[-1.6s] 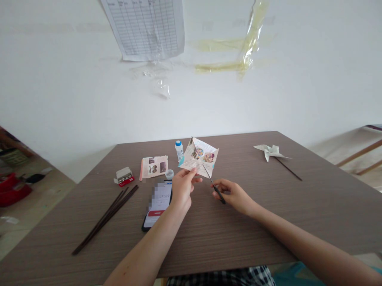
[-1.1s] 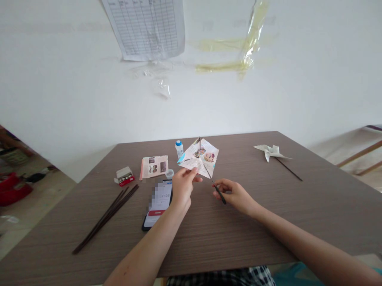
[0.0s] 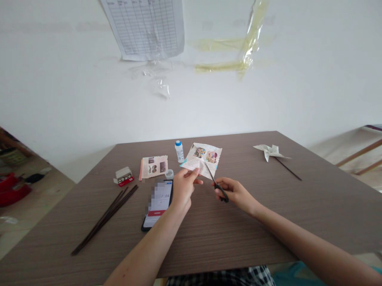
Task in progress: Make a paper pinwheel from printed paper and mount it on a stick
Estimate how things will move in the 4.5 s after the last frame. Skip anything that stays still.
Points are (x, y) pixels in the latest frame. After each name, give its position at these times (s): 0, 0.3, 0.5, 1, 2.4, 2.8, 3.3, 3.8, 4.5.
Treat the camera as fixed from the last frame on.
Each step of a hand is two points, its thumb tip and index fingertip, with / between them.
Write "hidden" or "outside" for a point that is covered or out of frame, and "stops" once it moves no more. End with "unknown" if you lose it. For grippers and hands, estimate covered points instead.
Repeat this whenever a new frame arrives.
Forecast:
square of printed paper with diagonal cuts: (203, 160) (203, 159) (203, 162) (203, 161) (203, 163) (199, 164) (205, 174) (207, 179) (207, 179)
black-handled scissors: (215, 184) (215, 183) (215, 184) (216, 183) (215, 185) (221, 189) (230, 171) (231, 174) (232, 175)
left hand: (205, 165)/(198, 170) (206, 165)/(199, 170) (207, 164)/(199, 170) (206, 165)/(199, 169) (203, 165)/(198, 170) (197, 166)/(194, 170) (201, 178)/(201, 177) (201, 185)/(196, 170) (204, 193)/(208, 186)
right hand: (209, 192)/(210, 188) (209, 192)/(210, 188) (209, 191)/(210, 188) (209, 191)/(211, 188) (209, 193)/(210, 189) (214, 196)/(214, 191) (229, 177)/(228, 173) (235, 178)/(230, 176) (239, 177)/(232, 177)

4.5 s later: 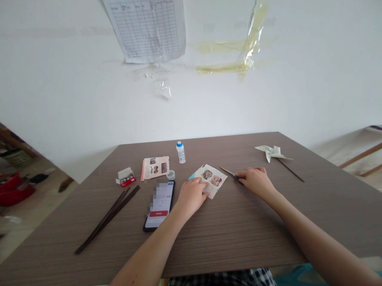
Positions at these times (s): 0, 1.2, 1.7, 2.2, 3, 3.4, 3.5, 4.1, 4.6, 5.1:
square of printed paper with diagonal cuts: (209, 180) (211, 187) (209, 187) (207, 189) (205, 191) (202, 191) (202, 192) (202, 191) (205, 189) (206, 189)
white glue bottle with blue top: (181, 153) (181, 153) (181, 153) (181, 153) (181, 153) (181, 153) (179, 153) (185, 151) (209, 150) (215, 167)
left hand: (206, 194)/(210, 187) (206, 195)/(210, 186) (206, 195)/(207, 182) (203, 199)/(202, 184) (197, 201)/(198, 185) (193, 202)/(196, 186) (192, 202)/(195, 186) (193, 201)/(196, 186) (197, 198)/(200, 186) (199, 199)/(202, 187)
right hand: (241, 178)/(234, 178) (215, 194)/(205, 185) (217, 193)/(212, 178) (212, 197)/(208, 179) (195, 163)/(192, 154) (179, 159)/(179, 147) (177, 157)/(176, 147) (181, 154)/(181, 149) (205, 154)/(205, 148) (212, 172)/(212, 165)

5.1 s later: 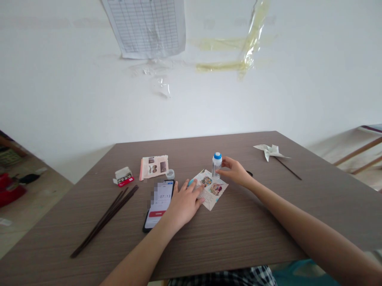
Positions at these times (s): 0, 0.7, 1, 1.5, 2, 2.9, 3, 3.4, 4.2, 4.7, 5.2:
white glue bottle with blue top: (217, 165) (216, 166) (214, 166) (218, 165) (226, 162) (216, 173) (216, 173) (213, 177) (217, 172) stops
left hand: (201, 198)/(204, 186) (201, 198)/(204, 184) (201, 197)/(208, 188) (203, 198)/(208, 190) (206, 202)/(206, 185) (212, 205)/(207, 185) stops
right hand: (214, 171)/(213, 164) (221, 170)/(215, 172) (221, 171)/(211, 170) (224, 169)/(209, 168) (221, 166)/(218, 155) (208, 179)/(218, 182) (208, 179)/(217, 182) (204, 185)/(216, 183) (208, 178)/(214, 181) (209, 175)/(213, 177) (210, 175)/(214, 177)

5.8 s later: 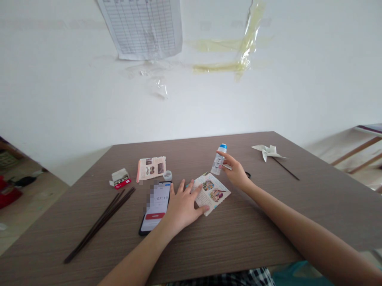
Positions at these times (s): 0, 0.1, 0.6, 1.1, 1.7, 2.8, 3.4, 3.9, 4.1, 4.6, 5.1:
square of printed paper with diagonal cuts: (210, 192) (210, 192) (209, 192) (206, 193) (202, 193) (201, 194) (200, 194) (198, 195) stops
black-handled scissors: (247, 175) (247, 175) (247, 175) (247, 175) (247, 175) (233, 171) (221, 169) (185, 169) (182, 171) (180, 171) (174, 167)
white glue bottle with blue top: (219, 160) (218, 160) (215, 161) (197, 157) (181, 154) stops
left hand: (208, 206)/(202, 186) (208, 207)/(203, 186) (205, 206)/(200, 185) (202, 208)/(199, 187) (194, 208)/(194, 187) (194, 209)/(193, 187) (193, 209)/(193, 187) (190, 209)/(190, 188) (189, 207)/(189, 188) (187, 204)/(189, 188) (187, 204)/(188, 188)
right hand: (218, 168)/(214, 153) (218, 167)/(213, 154) (213, 164)/(219, 165) (196, 161)/(207, 151) (180, 157)/(188, 148) (240, 175)/(230, 171) (231, 174)/(225, 171) (193, 173)/(192, 173) (188, 171)/(189, 173) (194, 173)/(189, 176) (180, 171)/(179, 172)

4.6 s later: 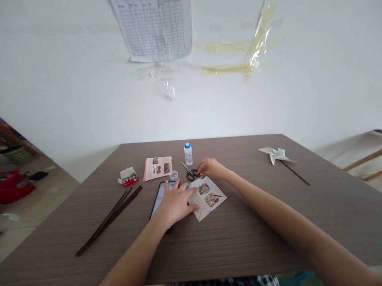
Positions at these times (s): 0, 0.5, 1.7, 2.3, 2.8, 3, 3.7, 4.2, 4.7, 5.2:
square of printed paper with diagonal cuts: (206, 196) (206, 196) (209, 195) (210, 194) (211, 194) (210, 194) (212, 191) (212, 190) (210, 195) (211, 196)
black-handled scissors: (190, 172) (184, 168) (187, 166) stops
left hand: (197, 206)/(198, 190) (196, 205)/(197, 190) (199, 204)/(200, 188) (203, 206)/(204, 194) (204, 204)/(204, 195) (204, 202)/(204, 196) (211, 204)/(216, 204) (210, 197)/(213, 201) (206, 198)/(207, 195) (205, 205)/(209, 192)
right hand: (202, 174)/(197, 177) (188, 172)/(187, 173) (219, 196)/(214, 194) (219, 204)/(217, 200) (218, 208)/(217, 201) (216, 205)/(217, 201) (213, 200)/(216, 201) (217, 197)/(214, 197) (217, 193)/(219, 198) (216, 192)/(214, 193)

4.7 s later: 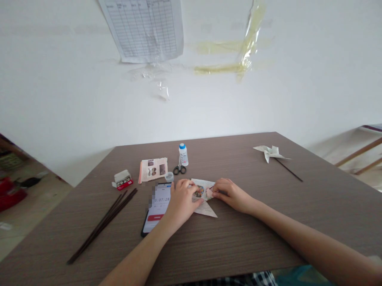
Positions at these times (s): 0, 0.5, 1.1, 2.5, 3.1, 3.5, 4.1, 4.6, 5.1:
left hand: (199, 198)/(200, 195) (198, 206)/(202, 192) stops

